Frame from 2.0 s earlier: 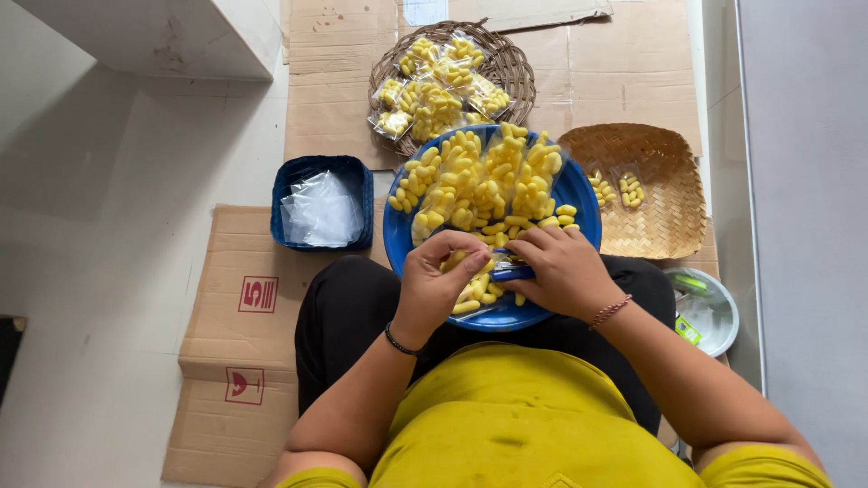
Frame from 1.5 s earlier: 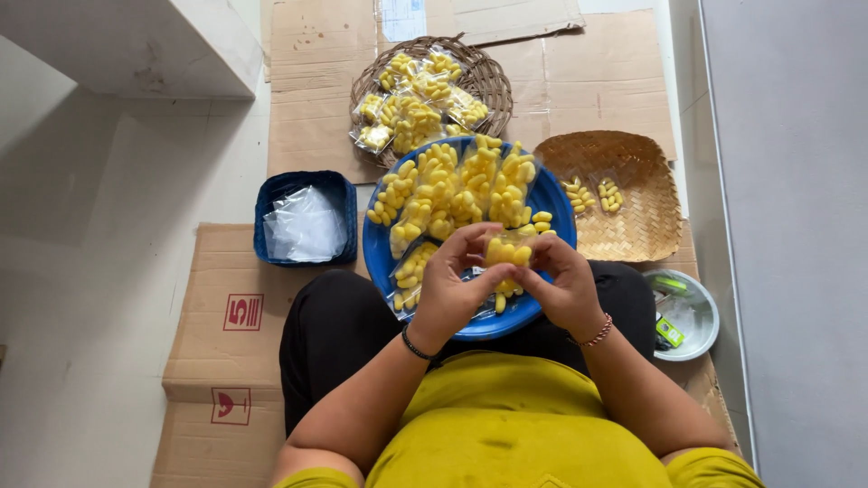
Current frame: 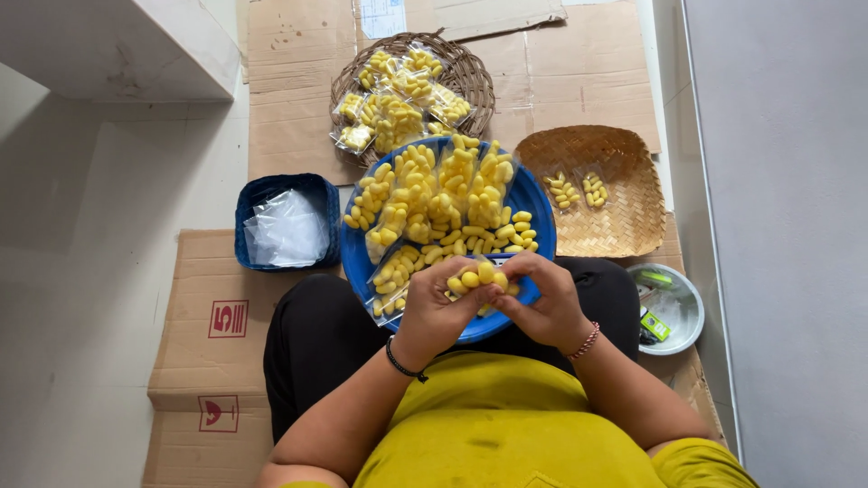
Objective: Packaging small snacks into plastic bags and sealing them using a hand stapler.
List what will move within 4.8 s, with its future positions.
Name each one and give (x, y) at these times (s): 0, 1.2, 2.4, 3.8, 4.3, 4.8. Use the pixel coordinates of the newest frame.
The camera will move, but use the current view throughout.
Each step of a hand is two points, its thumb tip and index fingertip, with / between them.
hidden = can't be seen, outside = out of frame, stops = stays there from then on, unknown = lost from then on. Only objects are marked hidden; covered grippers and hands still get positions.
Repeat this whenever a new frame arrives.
small bag of yellow snacks: (477, 279) hidden (561, 231) stops
small bag of yellow snacks: (488, 195) (488, 195) (468, 285) (468, 272) (471, 279) (459, 285)
left hand: (504, 291)/(496, 272) (288, 276)/(294, 259) (453, 298)/(455, 280) (452, 270)/(453, 260) (458, 277)/(457, 262) (473, 292)/(469, 274)
right hand: (488, 298)/(497, 274) (486, 208)/(487, 200) (461, 299)/(460, 280) (480, 273)/(477, 258) (484, 276)/(482, 271) (482, 283)/(478, 278)

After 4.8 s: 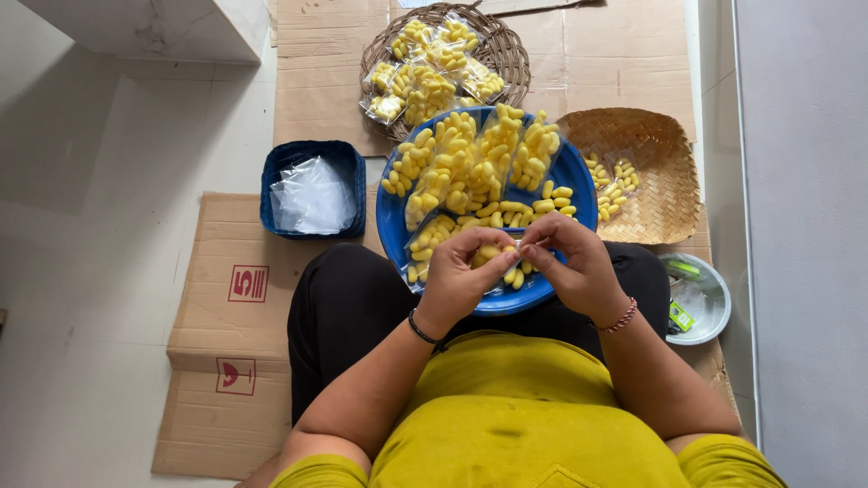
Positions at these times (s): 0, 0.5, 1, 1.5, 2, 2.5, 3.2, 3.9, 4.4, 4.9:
blue hand stapler: (515, 236) (515, 236) (519, 254) (547, 227) (550, 261) (549, 259) (548, 262) (558, 255) (564, 267) (565, 266)
small bag of yellow snacks: (494, 255) (495, 255) (477, 252) (475, 249) (491, 255) (498, 255) (502, 258) (504, 247) (509, 252) (512, 255)
left hand: (518, 258)/(514, 240) (516, 253)/(509, 241) (506, 250)/(499, 239) (501, 251)/(498, 236) (512, 254)/(510, 241) (520, 254)/(519, 241) (530, 272)/(534, 238) (525, 252)/(527, 237) (531, 256)/(533, 242) (533, 262)/(535, 248)
right hand: (526, 249)/(521, 245) (527, 247)/(525, 244) (505, 274)/(506, 228) (535, 248)/(533, 211) (541, 280)/(542, 231) (545, 274)/(548, 240) (544, 269)/(552, 240) (549, 271)/(559, 238) (553, 283)/(558, 235) (559, 280)/(560, 244)

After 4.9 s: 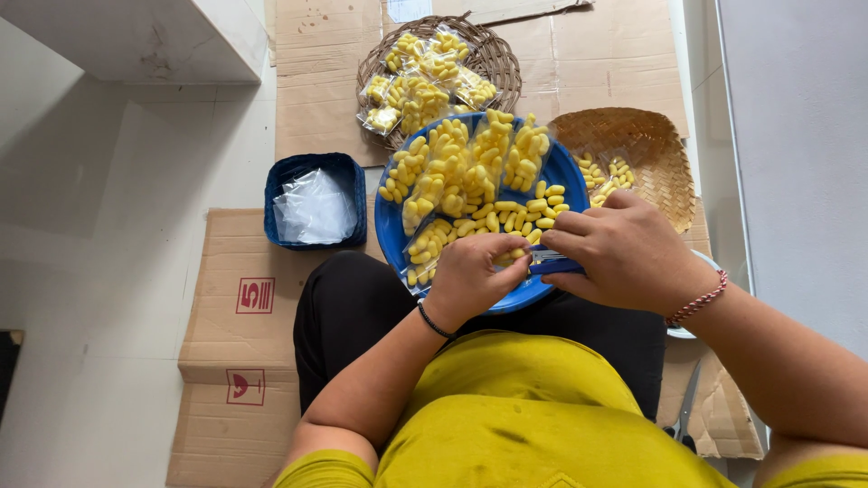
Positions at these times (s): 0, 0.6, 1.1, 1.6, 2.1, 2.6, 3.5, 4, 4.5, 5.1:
blue hand stapler: (555, 260) (552, 256) (543, 248) (520, 255) (516, 244) stops
small bag of yellow snacks: (509, 255) (509, 254) (499, 250) (455, 234) (492, 222) (512, 221) (500, 234) (502, 252) (621, 178) (612, 186)
left hand: (526, 259)/(528, 246) (534, 272)/(534, 234) (530, 266)/(526, 226) (475, 224)/(470, 210) (487, 215)/(486, 198) (531, 251)/(498, 211) (498, 245)/(482, 196) (521, 264)/(501, 209) (373, 229)/(368, 212) (383, 239)/(384, 230)
right hand: (553, 276)/(553, 241) (546, 272)/(546, 235) (531, 261)/(540, 229) (516, 270)/(505, 231) (490, 247)/(497, 221) (515, 236)/(533, 230) (496, 282)/(509, 235) (513, 259)/(513, 240) (626, 186)/(637, 174) (544, 180)/(542, 164)

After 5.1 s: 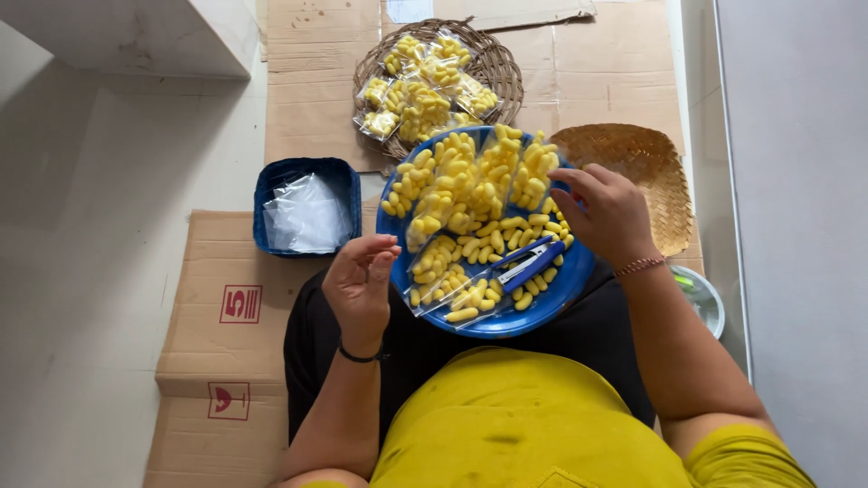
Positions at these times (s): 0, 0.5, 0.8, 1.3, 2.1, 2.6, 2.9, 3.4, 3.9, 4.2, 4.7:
blue hand stapler: (530, 262) (530, 262) (530, 262) (530, 262) (530, 262) (530, 262) (530, 262) (518, 267) (524, 261) (559, 271) (544, 279)
small bag of yellow snacks: (621, 200) (617, 212) (614, 221) (614, 221) (614, 221) (614, 221) (614, 221) (614, 221) (614, 221) (614, 221) hidden
small bag of yellow snacks: (533, 178) (537, 185) (504, 256) (499, 270) (501, 272) (491, 271) (494, 275) (474, 270) (476, 273) (486, 276) (494, 281)
left hand: (390, 250)/(390, 240) (445, 269)/(439, 250) (518, 289)/(500, 223) (499, 275)/(494, 251) (500, 270)/(494, 257) (513, 274)/(506, 257) (517, 275)/(511, 261) (499, 270)/(492, 256) (500, 275)/(491, 260) (510, 276)/(501, 259) (517, 279)/(510, 262)
right hand: (554, 191)/(553, 175) (553, 197)/(547, 194) (532, 262)/(523, 263) (518, 274)/(509, 267) (524, 270)/(520, 247) (520, 266)/(518, 268) (523, 267)/(519, 268) (527, 262)/(524, 248) (519, 279)/(514, 239) (551, 310)/(552, 236) (550, 298)/(561, 261)

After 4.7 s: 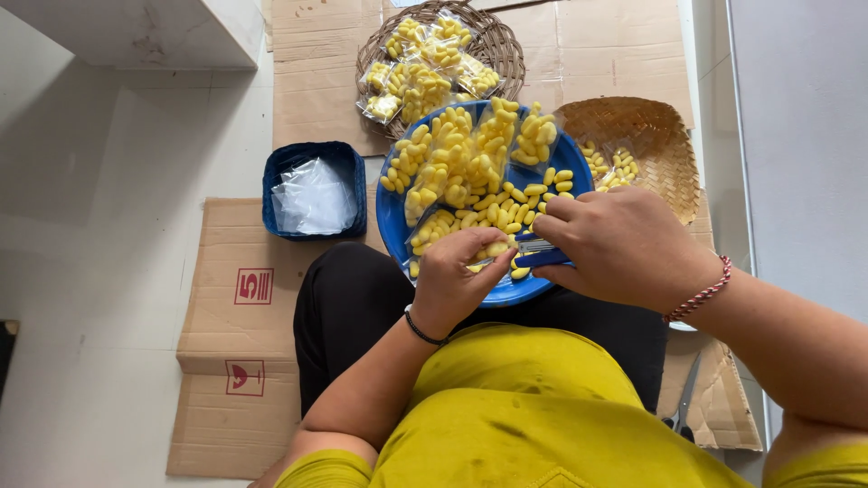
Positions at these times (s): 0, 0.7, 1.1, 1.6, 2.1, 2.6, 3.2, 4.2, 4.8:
blue hand stapler: (542, 252) (537, 255) (537, 245) (551, 248) (563, 255) (561, 256) (557, 250) (527, 236) (530, 236)
small bag of yellow snacks: (491, 253) (496, 257) (497, 249) (499, 245) (507, 255) (510, 259) (510, 257) (481, 217) (521, 215)
left hand: (514, 251)/(506, 234) (529, 273)/(524, 234) (528, 258)/(524, 226) (521, 244)/(520, 230) (530, 259)/(532, 246) (533, 258)/(535, 241) (539, 275)/(544, 226) (484, 229)/(474, 198) (524, 229)/(502, 196)
right hand: (547, 270)/(557, 232) (539, 261)/(555, 236) (533, 255)/(552, 230) (551, 268)/(564, 231) (558, 281)/(564, 234) (557, 279)/(562, 238) (558, 269)/(566, 230) (526, 253)/(519, 212) (518, 226)/(533, 208)

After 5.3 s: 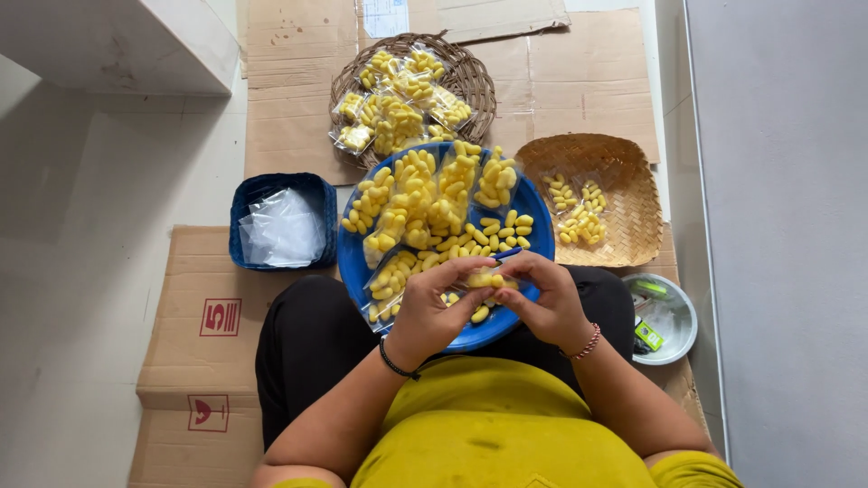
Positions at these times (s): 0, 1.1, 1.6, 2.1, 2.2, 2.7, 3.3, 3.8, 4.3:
small bag of yellow snacks: (483, 279) (579, 241) stops
small bag of yellow snacks: (430, 320) (430, 320) (430, 320) (417, 337) (421, 333) (463, 308) (460, 280) (456, 286) (461, 281)
left hand: (495, 290)/(492, 257) (352, 271)/(347, 255) (284, 283)/(256, 254) (298, 275)/(273, 255) (301, 277)/(274, 257) (431, 346)/(389, 271) (463, 309)/(449, 277) (457, 299)/(449, 268) (463, 297)/(452, 271)
right hand: (495, 292)/(500, 268) (595, 226)/(612, 207) (515, 278)/(513, 272) (394, 362)/(395, 356) (406, 359)/(404, 353) (476, 291)/(475, 296) (471, 302)/(471, 277) (463, 307)/(465, 289) (469, 299)/(472, 275)

